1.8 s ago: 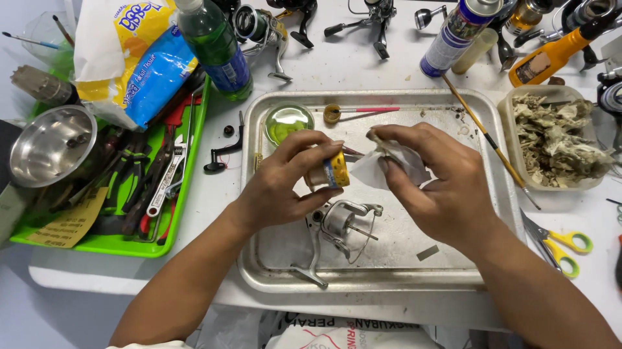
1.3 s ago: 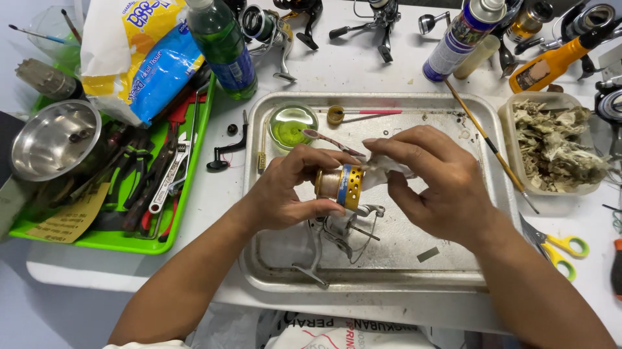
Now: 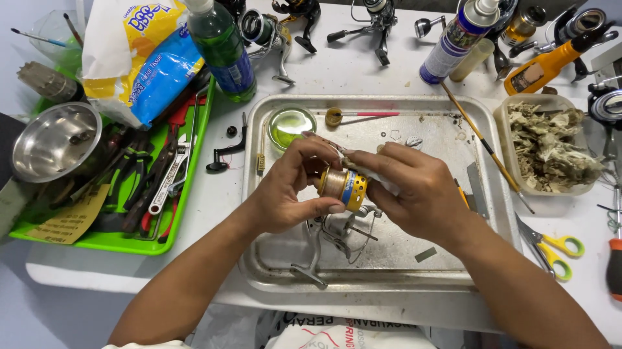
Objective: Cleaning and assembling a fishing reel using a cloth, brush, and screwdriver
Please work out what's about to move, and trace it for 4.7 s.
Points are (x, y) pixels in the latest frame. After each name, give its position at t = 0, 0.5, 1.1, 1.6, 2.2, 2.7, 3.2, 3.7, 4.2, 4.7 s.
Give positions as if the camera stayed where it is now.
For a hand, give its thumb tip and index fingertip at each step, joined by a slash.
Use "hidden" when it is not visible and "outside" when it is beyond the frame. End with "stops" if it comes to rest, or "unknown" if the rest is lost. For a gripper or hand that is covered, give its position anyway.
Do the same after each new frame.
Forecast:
gold reel spool with blue band: (343, 187) (341, 189) (352, 191) (349, 182) (347, 180) (344, 190) (341, 189) (341, 186) (333, 200) (336, 203)
soiled white tissue: (364, 167) (374, 172) (377, 173) (356, 167) (367, 176) (377, 184) (359, 178) (350, 174) (346, 204) (342, 178)
left hand: (339, 204)/(333, 161) (338, 204)/(326, 169) (350, 213)/(349, 171) (340, 198)/(343, 156) (342, 185)/(336, 159) (346, 199)/(333, 163) (347, 195)/(329, 171) (339, 188)/(329, 165) (337, 192)/(323, 178) (337, 204)/(327, 182)
right hand: (373, 179)/(351, 155) (361, 182)/(345, 167) (373, 181)/(357, 168) (371, 170)/(351, 150) (371, 170)/(351, 151) (366, 180)/(350, 164) (364, 170)/(349, 163) (360, 174)/(346, 165) (346, 197)/(334, 183) (356, 184)/(343, 176)

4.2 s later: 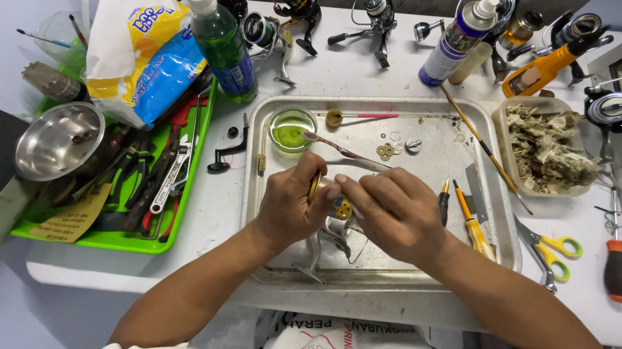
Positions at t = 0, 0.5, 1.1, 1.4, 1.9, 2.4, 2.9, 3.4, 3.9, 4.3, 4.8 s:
gold reel spool with blue band: (334, 199) (337, 202) (341, 211) (335, 205) (336, 213) (333, 211) (338, 198) (335, 197) (336, 200) (333, 182) (332, 198)
soiled white tissue: (348, 202) (344, 177) (358, 204) (382, 195) (331, 191) (340, 192) (349, 176) (359, 172) (343, 182) (348, 188) (338, 187)
left hand: (339, 191)/(325, 177) (339, 203)/(329, 181) (338, 213)/(332, 191) (327, 222)/(326, 185) (332, 210)/(330, 179) (317, 204)/(326, 183) (340, 212)/(333, 178) (337, 214)/(326, 181) (342, 210)/(327, 183) (321, 174)/(318, 177) (328, 179)/(321, 182)
right hand: (348, 195)/(336, 182) (358, 183)/(345, 175) (357, 203)/(338, 181) (389, 187)/(375, 161) (362, 202)/(339, 191) (364, 197)/(339, 186) (358, 184)/(346, 176) (370, 180)/(351, 170) (365, 186)/(348, 175) (350, 203)/(327, 188) (355, 188)/(332, 170)

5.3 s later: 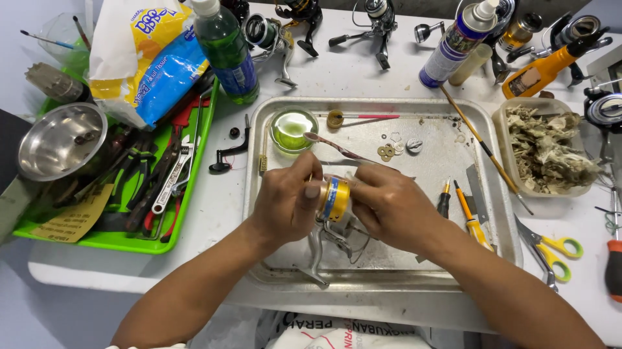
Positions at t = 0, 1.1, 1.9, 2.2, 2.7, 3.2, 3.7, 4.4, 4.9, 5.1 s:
gold reel spool with blue band: (333, 198) (328, 178) (333, 177) (327, 179) (319, 196) (322, 197) (321, 192) (324, 198) stops
soiled white tissue: (354, 181) (342, 191) (339, 187) (334, 198) (369, 174) (349, 186) (348, 197) (347, 189) (356, 197) (353, 192)
left hand: (320, 191)/(321, 188) (309, 152)/(318, 176) (324, 151)/(325, 181) (319, 149)/(322, 178) (320, 161)/(327, 189) (320, 161)/(330, 183) (312, 153)/(324, 178) (325, 162)/(323, 192) stops
right hand: (354, 200)/(342, 193) (346, 200)/(318, 194) (345, 195)/(324, 185) (336, 209)/(318, 203) (375, 184)/(357, 187) (355, 202)/(341, 200) (354, 212)/(332, 205) (341, 216)/(338, 202) (352, 201)/(354, 185) (360, 196)/(364, 189)

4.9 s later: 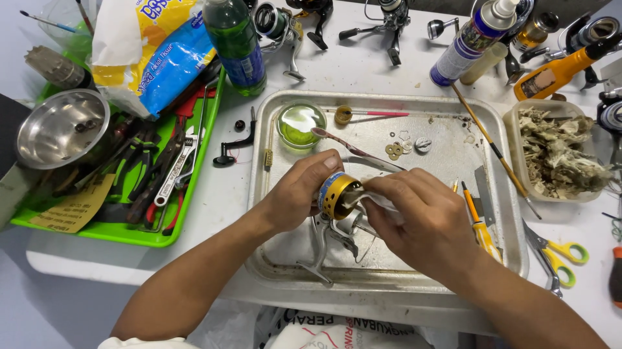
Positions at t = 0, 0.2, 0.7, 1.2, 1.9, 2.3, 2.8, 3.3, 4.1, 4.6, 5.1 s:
gold reel spool with blue band: (337, 195) (337, 194) (342, 198) (342, 193) (322, 186) (327, 200) (338, 190) (319, 164) (331, 177) (350, 182) (345, 174)
soiled white tissue: (369, 197) (366, 191) (379, 208) (383, 209) (389, 209) (353, 207) (380, 196) (400, 188) (388, 197) (391, 189) (376, 185)
left hand: (336, 158)/(332, 187) (336, 156)/(331, 186) (342, 165)/(335, 190) (338, 158)/(329, 185) (288, 160)/(318, 160) (309, 171)/(332, 178) (331, 167)/(333, 175) (284, 125)/(324, 154) (308, 133)/(334, 175) (336, 171)/(347, 174) (330, 162)/(336, 171)
right hand: (364, 200)/(368, 184) (373, 195)/(378, 189) (359, 205)/(357, 204) (360, 206)/(362, 211) (390, 191)/(369, 183) (372, 222)/(353, 205) (345, 215)/(343, 217) (408, 169)/(393, 153) (380, 192)/(383, 176) (369, 180)/(367, 171) (371, 198)/(353, 168)

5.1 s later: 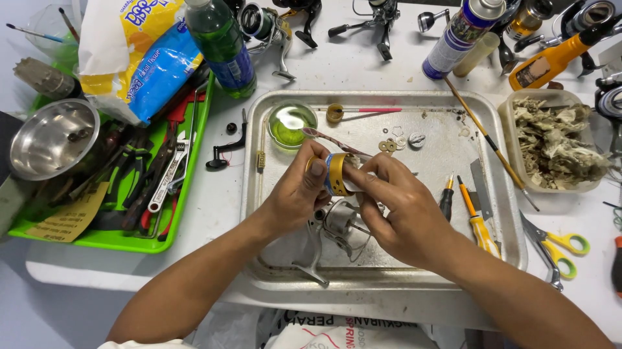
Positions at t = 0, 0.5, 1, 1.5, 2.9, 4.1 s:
gold reel spool with blue band: (335, 174) (334, 173) (334, 166) (344, 174) (327, 189) (335, 181)
soiled white tissue: (367, 184) (368, 186) (384, 185) (370, 208) (366, 185) (399, 190)
left hand: (319, 164)/(328, 171) (333, 175)/(330, 166) (320, 174)/(329, 145) (332, 185)/(341, 168) (328, 217)/(338, 165) (327, 211)/(328, 158)
right hand: (364, 197)/(344, 168) (358, 199)/(345, 165) (380, 185)/(367, 165) (351, 214)/(342, 195) (385, 203)/(363, 190) (393, 186)/(395, 149)

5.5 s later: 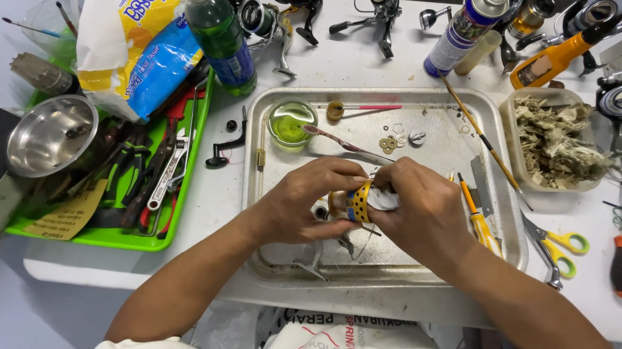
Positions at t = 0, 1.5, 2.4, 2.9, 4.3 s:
gold reel spool with blue band: (353, 204) (342, 178) (353, 204) (356, 194) (352, 196)
soiled white tissue: (383, 198) (411, 188) (392, 191) (408, 177) (379, 183)
left hand: (357, 225)/(364, 182) (339, 205)/(337, 155) (354, 225)/(361, 186) (354, 214)/(358, 176) (343, 217)/(350, 172)
right hand: (379, 193)/(382, 182) (406, 179)/(406, 163) (379, 197)/(389, 180) (390, 177)/(389, 164) (372, 193)/(357, 181)

